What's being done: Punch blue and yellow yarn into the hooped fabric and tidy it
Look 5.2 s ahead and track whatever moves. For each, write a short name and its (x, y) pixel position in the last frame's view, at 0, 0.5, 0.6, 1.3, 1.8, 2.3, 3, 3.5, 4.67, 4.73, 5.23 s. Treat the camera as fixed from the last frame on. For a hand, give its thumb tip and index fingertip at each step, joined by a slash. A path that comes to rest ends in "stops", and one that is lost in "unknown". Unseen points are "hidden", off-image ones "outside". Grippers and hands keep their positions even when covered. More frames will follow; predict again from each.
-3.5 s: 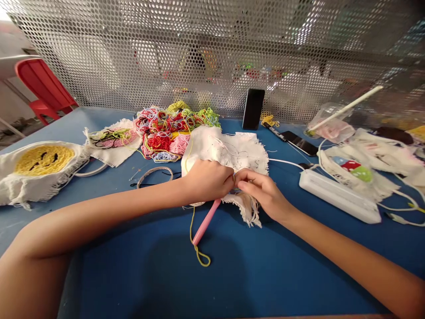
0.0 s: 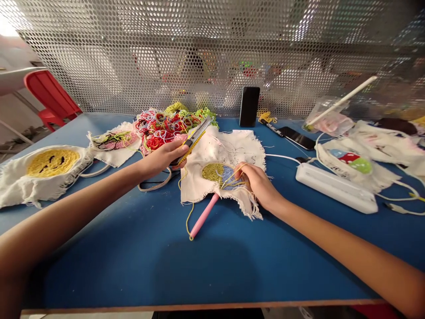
white fabric in hoop with blue and yellow embroidery: (218, 174) (221, 174) (220, 172) (221, 176) (222, 174) (222, 175) (221, 176) (219, 173) (219, 175) (219, 175) (222, 165)
yellow utility knife: (194, 140) (197, 169) (196, 185) (206, 170) (206, 167) (210, 166) (210, 168) (188, 148) (212, 155) stops
pink punch needle: (204, 216) (204, 216) (204, 216) (204, 216) (204, 216) (204, 216) (204, 216) (204, 216) (200, 218) (201, 218) (188, 190)
left hand: (192, 148)/(187, 159) (188, 176)/(174, 180) (189, 192)/(175, 191) (202, 181)/(180, 177) (199, 180)/(179, 174) (203, 175)/(185, 170) (201, 176)/(187, 175) (174, 156)/(164, 168) (204, 203)/(191, 201) (205, 210)/(194, 203) (175, 196)/(190, 178)
right hand: (240, 167)/(239, 178) (237, 168)/(237, 172) (238, 167)/(238, 171) (229, 170)/(230, 173) (230, 168)/(228, 182) (228, 171)/(226, 183) (227, 175)/(227, 188) (229, 173)/(231, 186) (231, 212)/(234, 200) (227, 208)/(231, 198) (234, 174)/(237, 173)

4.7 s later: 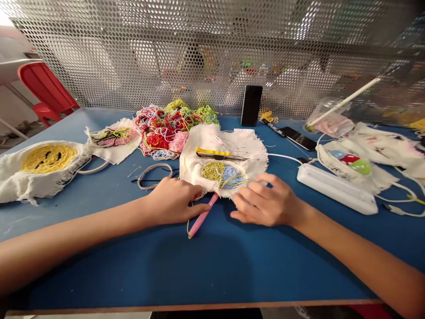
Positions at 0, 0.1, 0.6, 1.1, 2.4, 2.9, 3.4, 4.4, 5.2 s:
white fabric in hoop with blue and yellow embroidery: (222, 174) (222, 174) (226, 164) (232, 150) hidden hidden (369, 67) (336, 78) (275, 162)
yellow utility knife: (215, 153) (215, 153) (215, 153) (215, 153) (215, 153) (215, 153) (246, 149) (215, 142) (215, 142)
pink punch needle: (203, 216) (203, 216) (191, 188) hidden (139, 142) stops
left hand: (207, 202)/(193, 200) (208, 208)/(196, 201) (177, 195)/(192, 176) unknown
right hand: (234, 211)/(237, 199) (230, 207)/(234, 197) (238, 173)/(241, 172) (252, 140)/(253, 139) unknown

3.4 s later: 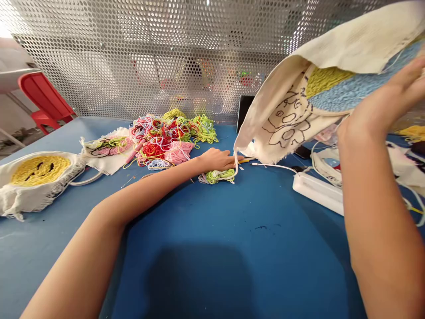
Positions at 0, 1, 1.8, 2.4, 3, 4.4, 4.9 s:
white fabric in hoop with blue and yellow embroidery: (352, 84) (322, 94) (268, 176) (212, 170) (208, 171) (212, 178) (214, 181)
yellow utility knife: (240, 160) (209, 152) stops
left hand: (235, 165)/(239, 158) (227, 115)/(235, 129) (256, 144)/(240, 149) (192, 157)/(185, 161) (201, 191)/(200, 184) (195, 189)/(200, 177) (199, 196)/(202, 184)
right hand: (407, 64)/(327, 76) (374, 54)/(374, 45) (249, 143)/(253, 152) (230, 161)/(229, 162) (221, 195)/(220, 194) (230, 196)/(228, 205) (230, 193)/(242, 209)

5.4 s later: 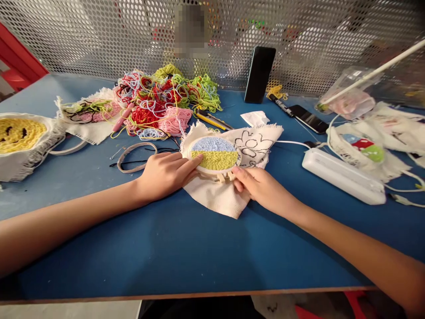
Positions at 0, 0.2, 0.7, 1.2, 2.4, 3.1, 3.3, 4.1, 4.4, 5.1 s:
right hand: (235, 168)/(242, 190) (232, 173)/(237, 187) (232, 172)/(238, 185) (235, 168)/(245, 188) (235, 170)/(237, 182) (236, 176)/(234, 179) (243, 167)/(238, 175) (242, 191)/(235, 183) (238, 199)/(232, 180) (238, 197)/(238, 188)

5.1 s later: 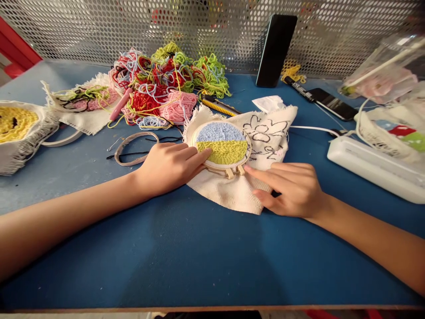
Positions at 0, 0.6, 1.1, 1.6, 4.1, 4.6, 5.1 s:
right hand: (253, 192)/(252, 183) (260, 186)/(262, 190) (260, 184)/(269, 195) (259, 183)/(259, 188) (278, 170)/(259, 179) (276, 167)/(265, 184) (276, 165)/(263, 180)

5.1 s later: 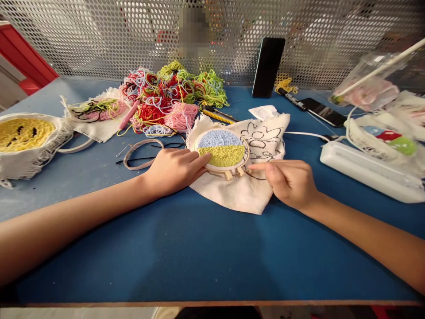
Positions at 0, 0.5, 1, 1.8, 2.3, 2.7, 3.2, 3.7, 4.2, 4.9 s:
right hand: (270, 167)/(260, 181) (273, 167)/(256, 177) (276, 168)/(261, 182) (270, 171)/(252, 170) (266, 169)/(258, 180) (251, 172)/(254, 177) (251, 175)/(254, 176) (248, 177)/(254, 170) (252, 172)/(252, 167) (253, 172)/(253, 169)

